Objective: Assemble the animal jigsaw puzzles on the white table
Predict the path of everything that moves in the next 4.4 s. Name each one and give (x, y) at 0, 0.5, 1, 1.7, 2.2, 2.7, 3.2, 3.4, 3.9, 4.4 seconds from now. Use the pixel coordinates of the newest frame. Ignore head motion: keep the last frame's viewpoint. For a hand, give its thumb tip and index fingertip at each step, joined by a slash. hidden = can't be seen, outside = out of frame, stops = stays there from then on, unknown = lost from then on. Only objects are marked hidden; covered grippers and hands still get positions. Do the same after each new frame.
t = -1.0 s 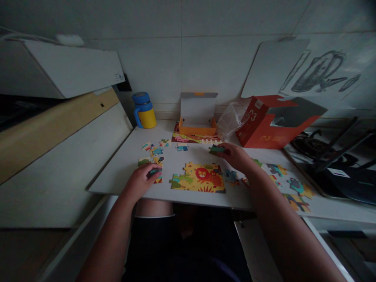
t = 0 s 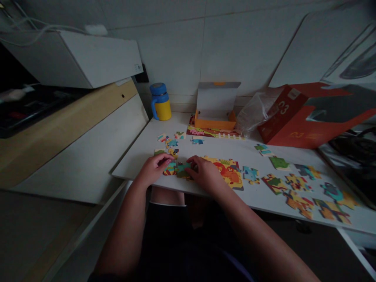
green and teal puzzle piece: (183, 168) (182, 170) (182, 172) (184, 172) (184, 172) (186, 172) (188, 173) (187, 173) (184, 174) (188, 174)
left hand: (171, 160)/(174, 159) (174, 162)/(176, 162) (181, 174)/(183, 169) (184, 179)/(187, 175) (183, 179)/(187, 175) (183, 179)/(187, 174) (188, 181)/(191, 175) (188, 181)/(191, 175) (174, 178)/(177, 175) (184, 186)/(187, 172)
right hand: (188, 169)/(188, 163) (185, 170)/(186, 164) (202, 169)/(203, 166) (205, 174)/(206, 169) (205, 174)/(206, 169) (205, 174)/(206, 169) (210, 175)/(209, 168) stops

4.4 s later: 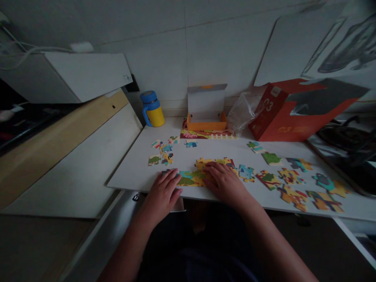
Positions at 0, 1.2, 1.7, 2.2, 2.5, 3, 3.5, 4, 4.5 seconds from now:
hippo body puzzle piece: (299, 164) (299, 164) (299, 163) (289, 151) (204, 161) (173, 161) (168, 168) stops
yellow puzzle piece with dark and blue patches: (167, 158) (167, 158) (167, 158) (167, 158) (167, 158) (167, 158) (167, 158) (169, 152) (178, 146)
left hand: (181, 191)/(182, 177) (191, 187)/(194, 176) (193, 195)/(193, 181) (194, 198)/(193, 185) stops
right hand: (206, 179)/(204, 171) (211, 194)/(210, 178) (295, 162)/(309, 166) (280, 147)/(281, 151) (208, 156)/(209, 160) (176, 159)/(176, 158) (169, 165)/(169, 161) (169, 163)/(169, 162) (168, 166)/(169, 164)

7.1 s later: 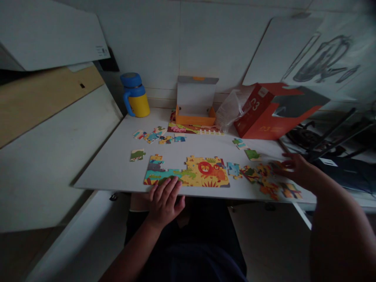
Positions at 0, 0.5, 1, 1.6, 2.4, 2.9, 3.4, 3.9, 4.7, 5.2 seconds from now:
hippo head puzzle piece: hidden (281, 159) (225, 151) (168, 162) stops
orange animal puzzle piece: (269, 189) (269, 189) (269, 189) (269, 189) (269, 189) (269, 189) (270, 190) (278, 192) (199, 201) (163, 189)
left hand: (183, 195)/(182, 182) (182, 195)/(182, 183) (183, 196)/(181, 183) (182, 196)/(182, 183) (181, 197)/(180, 185) (182, 195)/(181, 183) (182, 195)/(182, 182) (182, 195)/(183, 182) (200, 196)/(198, 189) (160, 183)/(158, 177)

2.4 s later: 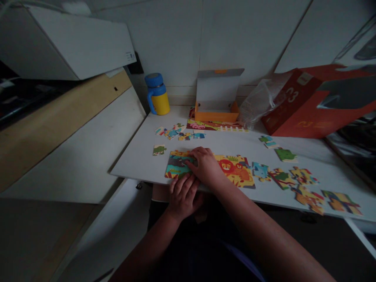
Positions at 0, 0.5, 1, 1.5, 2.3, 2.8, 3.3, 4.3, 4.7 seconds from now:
orange animal puzzle piece: (309, 198) (309, 198) (310, 197) (321, 200) (219, 197) (182, 182) (162, 167) (189, 146) (188, 146)
yellow puzzle piece with tree trunk: (341, 202) (341, 202) (341, 202) (341, 202) (341, 202) (346, 200) (335, 186) (195, 135) (199, 136)
left hand: (200, 192)/(199, 180) (201, 190)/(200, 178) (201, 190)/(201, 178) (201, 190)/(202, 178) (220, 192)/(219, 186) (180, 176)/(178, 171) (162, 161)/(159, 156) (190, 144)/(189, 140) (190, 148)/(189, 143)
right hand: (187, 161)/(188, 156) (241, 169)/(238, 166) (315, 211)/(319, 194) (319, 209)/(334, 195) (232, 208)/(238, 185) (341, 206)/(361, 203) (329, 184)/(337, 187) (198, 137)/(198, 138) (201, 135)/(202, 137)

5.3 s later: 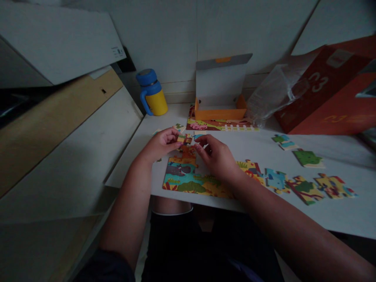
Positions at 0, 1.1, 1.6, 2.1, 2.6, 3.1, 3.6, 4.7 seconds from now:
yellow puzzle piece with tree trunk: (185, 140) (181, 149) (177, 153) stops
yellow puzzle piece with dark and blue patches: (186, 139) (186, 139) (186, 139) (186, 139) (186, 139) (184, 137) (197, 141) (203, 164)
left hand: (183, 146)/(182, 139) (178, 153)/(176, 144) (180, 149)/(180, 146) (182, 153)/(181, 143) (182, 145)/(181, 139) (183, 143)/(180, 136) (190, 142)/(185, 139) (187, 134)/(183, 132)
right hand: (195, 147)/(195, 144) (193, 152)/(195, 157) (192, 154)/(196, 159) (192, 153)/(196, 159) (199, 146)/(201, 151) (210, 136)/(211, 143) (202, 142)/(204, 143) (204, 161)/(204, 160)

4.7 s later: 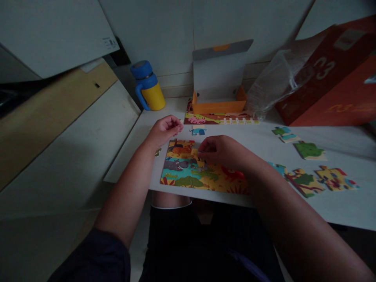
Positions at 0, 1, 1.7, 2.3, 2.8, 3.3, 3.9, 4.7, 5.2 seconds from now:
green treetop puzzle piece: (158, 151) (158, 151) (153, 150) (159, 143) (176, 134) stops
left hand: (184, 128)/(180, 127) (181, 125)/(177, 125) (156, 154)/(151, 144) (161, 142)/(155, 138) (174, 132)/(174, 128) (172, 133)/(175, 128) (171, 134)/(174, 130) (161, 133)/(155, 130) (163, 137)/(158, 131)
right hand: (201, 155)/(201, 155) (198, 163)/(201, 156) stops

